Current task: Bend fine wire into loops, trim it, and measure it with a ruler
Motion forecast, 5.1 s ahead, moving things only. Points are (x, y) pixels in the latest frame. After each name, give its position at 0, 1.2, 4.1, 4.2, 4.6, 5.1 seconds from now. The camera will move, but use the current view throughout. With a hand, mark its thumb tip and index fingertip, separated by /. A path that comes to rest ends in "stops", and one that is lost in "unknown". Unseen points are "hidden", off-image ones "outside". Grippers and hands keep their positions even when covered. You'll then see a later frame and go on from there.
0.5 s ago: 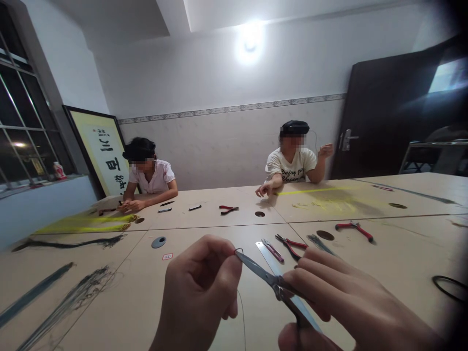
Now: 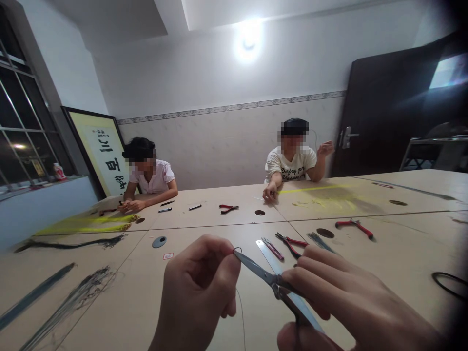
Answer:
small metal scissors: (278, 286) (281, 285) (280, 295) stops
right hand: (277, 317)/(284, 305) (280, 308)/(280, 293) (275, 337)/(306, 324) (282, 339)/(299, 318) (282, 334)/(288, 319) (285, 329)/(290, 320)

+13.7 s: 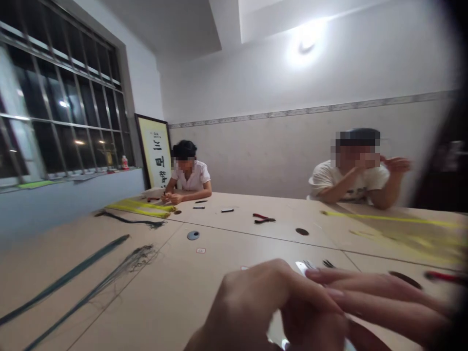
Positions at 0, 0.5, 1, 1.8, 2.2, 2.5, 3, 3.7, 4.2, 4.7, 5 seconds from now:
fine wire with looped end: hidden hidden (325, 282) (323, 273) (329, 278) (326, 274) (315, 264) (324, 274) (329, 281) (324, 281) (319, 279)

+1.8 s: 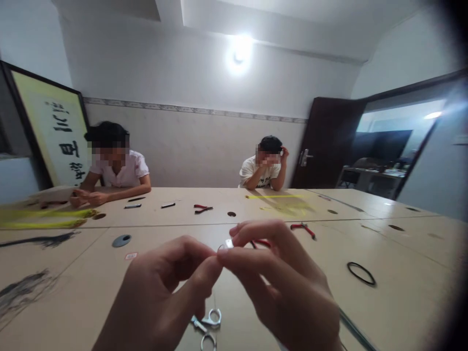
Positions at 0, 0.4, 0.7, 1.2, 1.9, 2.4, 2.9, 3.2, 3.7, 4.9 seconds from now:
fine wire with looped end: (222, 251) (226, 254) (226, 251) (221, 244) (226, 251) (230, 255) (226, 256) (224, 256) (216, 247) (127, 235)
left hand: (222, 254)/(224, 283) (225, 255)/(229, 275) (217, 254)/(226, 270) (213, 250)/(221, 262) (213, 254)/(224, 268) (222, 257)/(228, 272) (221, 255)/(225, 278) (215, 260)/(216, 278) (206, 252)/(209, 269) (118, 239)/(115, 262)
right hand: (238, 258)/(221, 266) (234, 256)/(233, 265) (235, 251)/(231, 262) (245, 240)/(239, 242) (236, 250)/(231, 256) (236, 254)/(233, 263) (233, 257)/(232, 270) (231, 260)/(230, 274) (242, 246)/(239, 253) (219, 343)/(217, 338)

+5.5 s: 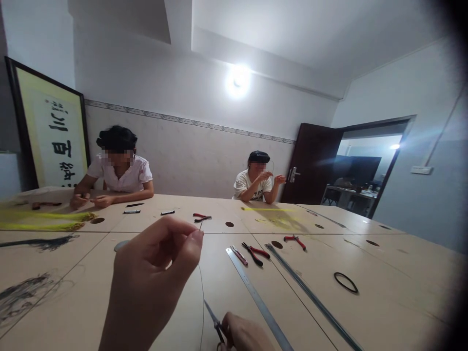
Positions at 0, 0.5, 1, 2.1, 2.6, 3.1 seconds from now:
small metal scissors: (218, 327) (265, 228) (292, 240) (289, 269) hidden hidden
fine wire with looped end: (200, 228) (231, 247) (259, 265) (241, 238) (243, 239) (237, 235)
right hand: (225, 349)/(220, 335) (247, 233)/(245, 232) (260, 249)/(269, 246) (286, 304)/(269, 274) unknown

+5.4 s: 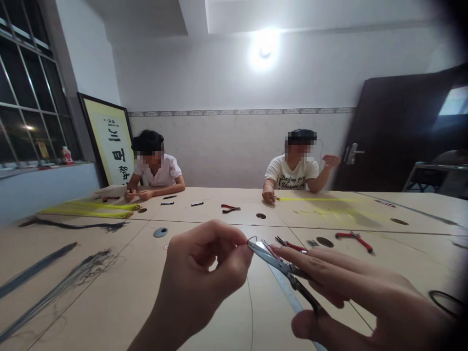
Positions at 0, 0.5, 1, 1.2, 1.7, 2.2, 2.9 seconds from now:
small metal scissors: hidden hidden hidden (249, 199) (279, 257) (288, 275) (282, 274)
fine wire with looped end: (252, 242) (245, 241) (201, 225) (216, 215) (231, 224) (244, 231) (250, 238)
left hand: (244, 252)/(252, 255) (245, 250)/(250, 254) (194, 224)/(193, 231) (214, 219)/(213, 226) (229, 230)/(227, 237) (237, 235)/(242, 244) (241, 242)/(248, 251)

